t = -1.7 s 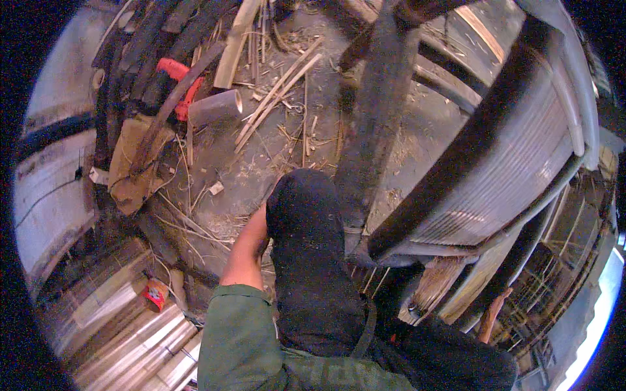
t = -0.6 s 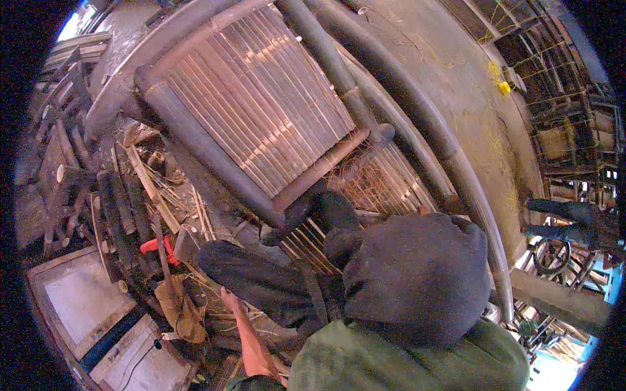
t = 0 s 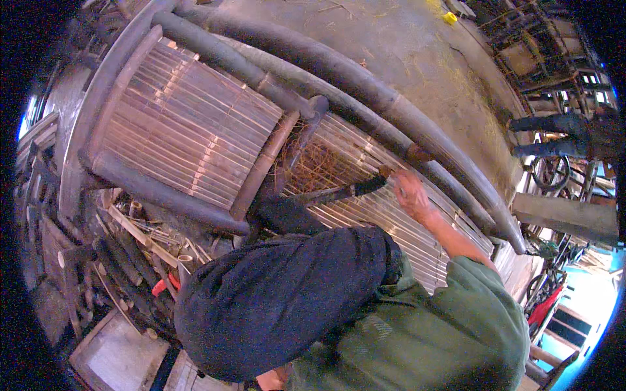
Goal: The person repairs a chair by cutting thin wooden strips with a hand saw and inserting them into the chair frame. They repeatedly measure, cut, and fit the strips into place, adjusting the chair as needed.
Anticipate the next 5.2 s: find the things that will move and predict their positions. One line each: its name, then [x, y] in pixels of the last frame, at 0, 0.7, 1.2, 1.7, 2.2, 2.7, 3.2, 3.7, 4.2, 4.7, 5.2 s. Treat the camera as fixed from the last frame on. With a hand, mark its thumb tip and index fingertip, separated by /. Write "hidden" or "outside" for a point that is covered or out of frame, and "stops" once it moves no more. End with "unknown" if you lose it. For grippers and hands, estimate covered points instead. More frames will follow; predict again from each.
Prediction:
machete with black handle: [344, 192] [234, 214] [123, 236] [224, 338] [191, 325] [142, 285] [226, 326] [182, 331] [190, 322] [215, 318] [223, 328]
thin bamboo strip: hidden [155, 304] [175, 313] [193, 332] [216, 343] [238, 341] [216, 351] [249, 349] [212, 366] [246, 349] [231, 340]
left hand: [219, 303]/[221, 302] [179, 308]/[178, 303] [187, 314]/[181, 306] [227, 335]/[230, 330] [244, 341]/[240, 335] [269, 349]/[266, 339] [240, 358]/[244, 351] [263, 361]/[254, 348] [225, 361]/[221, 357] [262, 351]/[258, 345] [237, 348]/[230, 338]
right hand: [395, 187]/[394, 174] [406, 186]/[407, 176] [165, 229]/[137, 220] [209, 308]/[204, 307] [186, 296]/[184, 292] [156, 268]/[156, 260] [203, 293]/[199, 291] [184, 307]/[177, 311] [197, 301]/[191, 302] [195, 285]/[192, 283] [214, 299]/[209, 298]

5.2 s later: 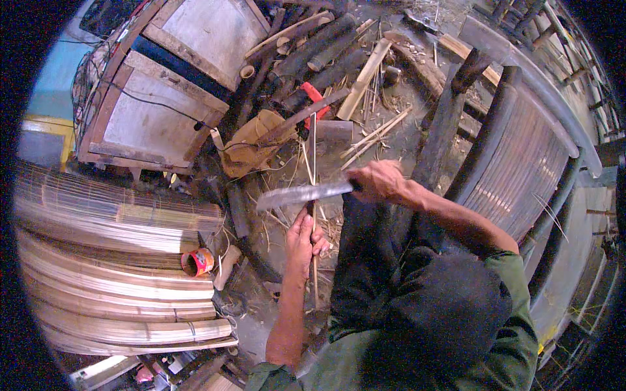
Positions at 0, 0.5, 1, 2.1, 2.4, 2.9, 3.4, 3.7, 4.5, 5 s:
machete with black handle: [315, 192] [370, 102] [391, 125] [366, 138] [360, 139] [360, 140] [357, 141] [369, 137] [346, 168] [354, 157]
thin bamboo strip: [314, 208] [311, 234] [301, 149] [348, 152] [356, 156] [359, 157] [356, 155] hidden hidden [360, 122]
left hand: [307, 218]/[311, 205] [306, 231]/[308, 213] [307, 144]/[306, 142] [356, 152]/[353, 154] [364, 157]/[360, 157] [364, 157]/[360, 155] [363, 159]/[360, 153] [345, 95]/[337, 81] [341, 129]/[337, 118] [357, 174]/[363, 176]
right hand: [358, 187]/[356, 179] [392, 125]/[394, 111] [413, 162]/[411, 143] [389, 176]/[385, 165] [385, 174]/[381, 163] [381, 178]/[378, 164] [379, 179]/[377, 164] [387, 176]/[386, 161] [364, 194]/[362, 180] [405, 171]/[393, 145]

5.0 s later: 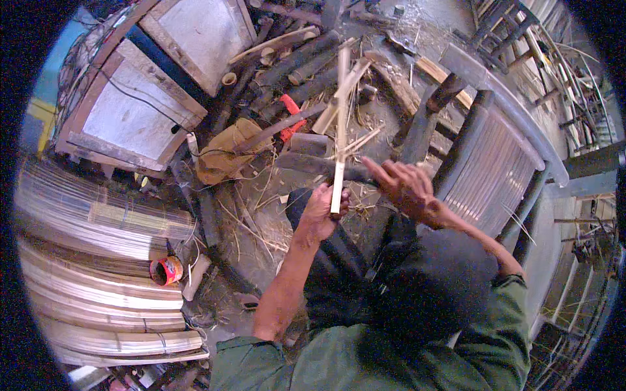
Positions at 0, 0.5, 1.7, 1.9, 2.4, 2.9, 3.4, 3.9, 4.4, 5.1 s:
machete with black handle: [333, 168] [326, 181] [320, 120] [338, 127] [513, 32] [281, 159] [264, 177] [262, 183] [258, 179] [296, 186]
thin bamboo strip: [341, 135] [344, 141] [245, 223] [254, 215] [261, 196] [263, 185] [272, 174] [273, 172] [265, 165] [262, 169]
left hand: [336, 184]/[341, 186] [330, 209]/[339, 206] [218, 226]/[228, 231] [224, 221]/[233, 220] [244, 194]/[244, 197] [239, 188]/[237, 190] [245, 176]/[247, 188] [249, 174]/[253, 188] [237, 162]/[242, 178] [232, 171]/[239, 185]
right hand: [381, 182]/[370, 158] [406, 172]/[396, 154] [351, 164]/[356, 157] [374, 177]/[377, 164] [473, 111]/[497, 73] [295, 184]/[301, 173] [279, 199]/[285, 200] [280, 202]/[287, 205] [276, 192]/[282, 201] [303, 205]/[306, 215]

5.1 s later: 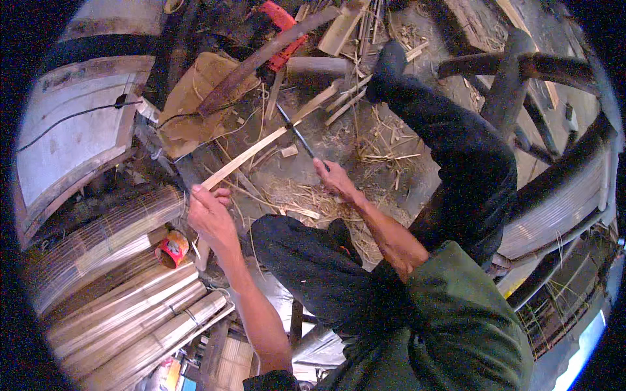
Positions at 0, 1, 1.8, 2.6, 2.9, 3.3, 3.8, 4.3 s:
machete with black handle: [299, 137] [314, 143] [288, 162] [316, 141] [316, 151] [336, 142] [324, 123] [250, 191]
thin bamboo strip: [245, 156] [256, 161] [266, 163] [270, 163] [266, 171] [315, 189] [287, 269] [284, 292]
left hand: [198, 187]/[217, 192] [214, 194]/[233, 200] [233, 197]/[249, 201] [236, 198]/[249, 199] [236, 202]/[244, 194] [280, 195]/[305, 186] [283, 299]/[293, 274] [295, 304]/[292, 282]
right hand: [313, 165]/[318, 173] [327, 166]/[330, 171] [320, 178]/[324, 177] [331, 165]/[336, 173] [334, 165]/[341, 170] [336, 159]/[346, 167] [340, 162]/[350, 154] [332, 213]/[324, 182]

